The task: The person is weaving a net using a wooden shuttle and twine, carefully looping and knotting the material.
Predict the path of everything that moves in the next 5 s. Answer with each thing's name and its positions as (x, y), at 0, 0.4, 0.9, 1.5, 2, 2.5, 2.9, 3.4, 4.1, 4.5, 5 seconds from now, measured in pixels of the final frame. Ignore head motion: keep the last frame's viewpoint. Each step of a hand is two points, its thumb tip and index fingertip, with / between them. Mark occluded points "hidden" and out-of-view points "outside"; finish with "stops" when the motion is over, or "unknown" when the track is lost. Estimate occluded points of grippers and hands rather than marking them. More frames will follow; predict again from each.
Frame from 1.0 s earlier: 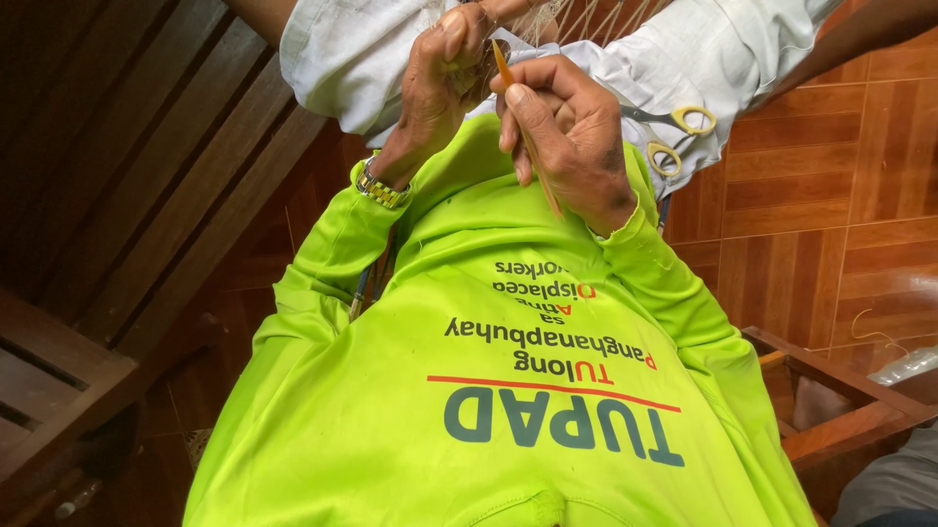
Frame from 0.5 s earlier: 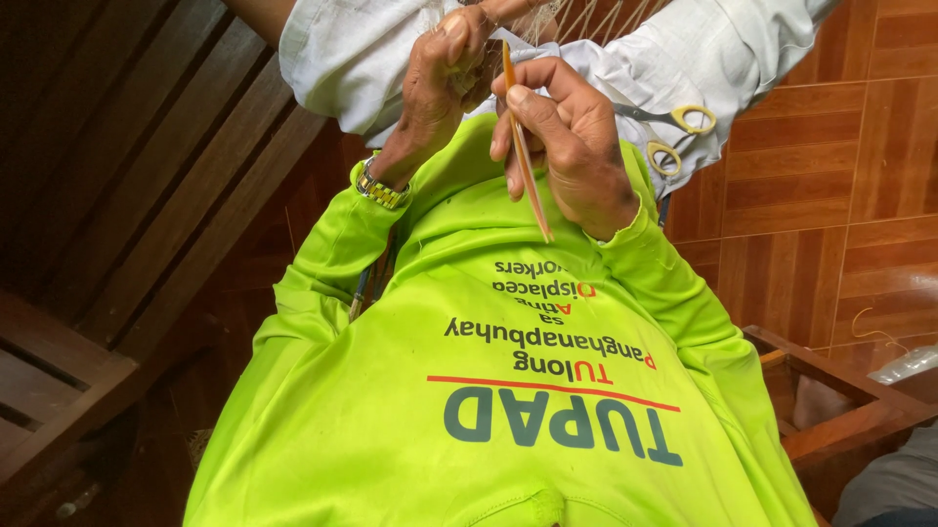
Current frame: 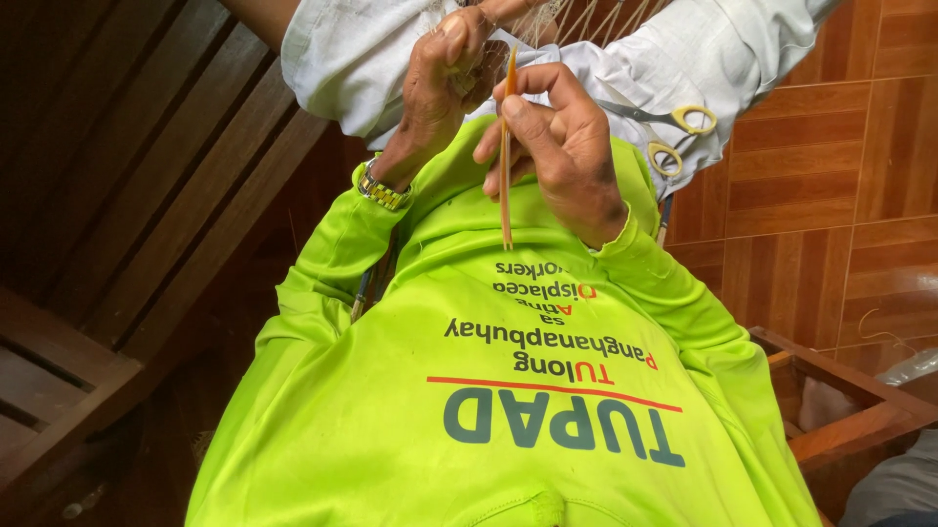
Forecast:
yellow wooden netting shuttle: (506, 149) (508, 101) (523, 89) (540, 75) (543, 49) (549, 61) (547, 64) (699, 14) (770, 69) (780, 68) outside
fine twine net: (492, 37) (488, 13) (489, 13) (490, 26) (482, 28) (485, 29) (484, 28) (484, 25) (487, 13) (483, 13) (474, 13)
left hand: (461, 27)/(456, 66) (460, 25)/(454, 65) (457, 26)/(451, 66) (466, 29)/(459, 70) (459, 10)/(458, 60) (464, 16)/(459, 62) (460, 20)/(458, 61) (463, 19)/(456, 62) (454, 27)/(444, 64) (472, 52)/(453, 76) (449, 19)/(437, 52)
right hand: (507, 102)/(500, 97) (510, 109)/(499, 98) (529, 94)/(513, 84) (539, 68)/(526, 57) (546, 41)/(544, 40) (539, 57)/(531, 42) (530, 72)/(512, 24) (762, 23)/outside outside/(898, 36) outside/(875, 65) (676, 5)/(667, 11)

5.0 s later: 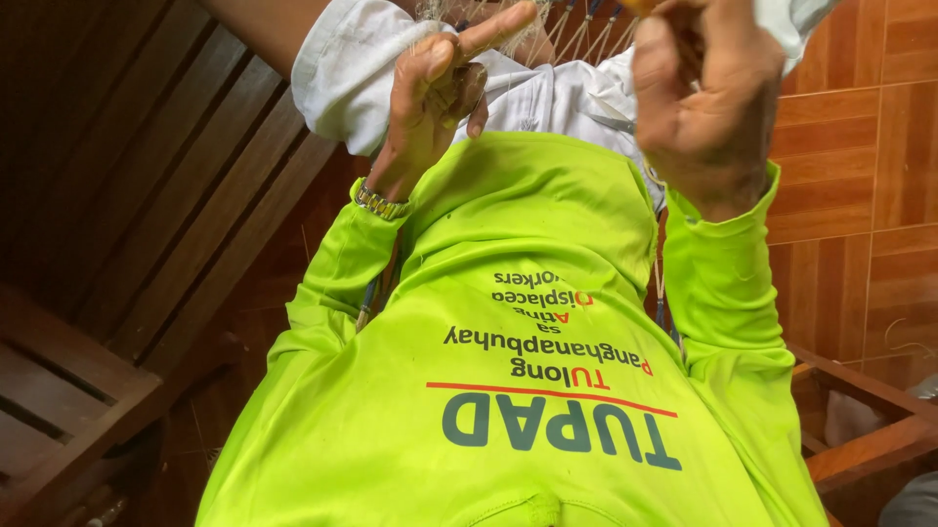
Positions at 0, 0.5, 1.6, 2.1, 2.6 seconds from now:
yellow wooden netting shuttle: (642, 6) (532, 37) (517, 45) (506, 55) (471, 113)
left hand: (448, 41)/(438, 72) (452, 38)/(449, 80) (450, 37)/(443, 82) (453, 38)/(494, 74) (450, 45)/(467, 97)
right hand: (660, 19)/(653, 26) (561, 45)/(531, 21) (563, 31)/(514, 24) (495, 70)/(495, 16) (417, 158)/(432, 154)

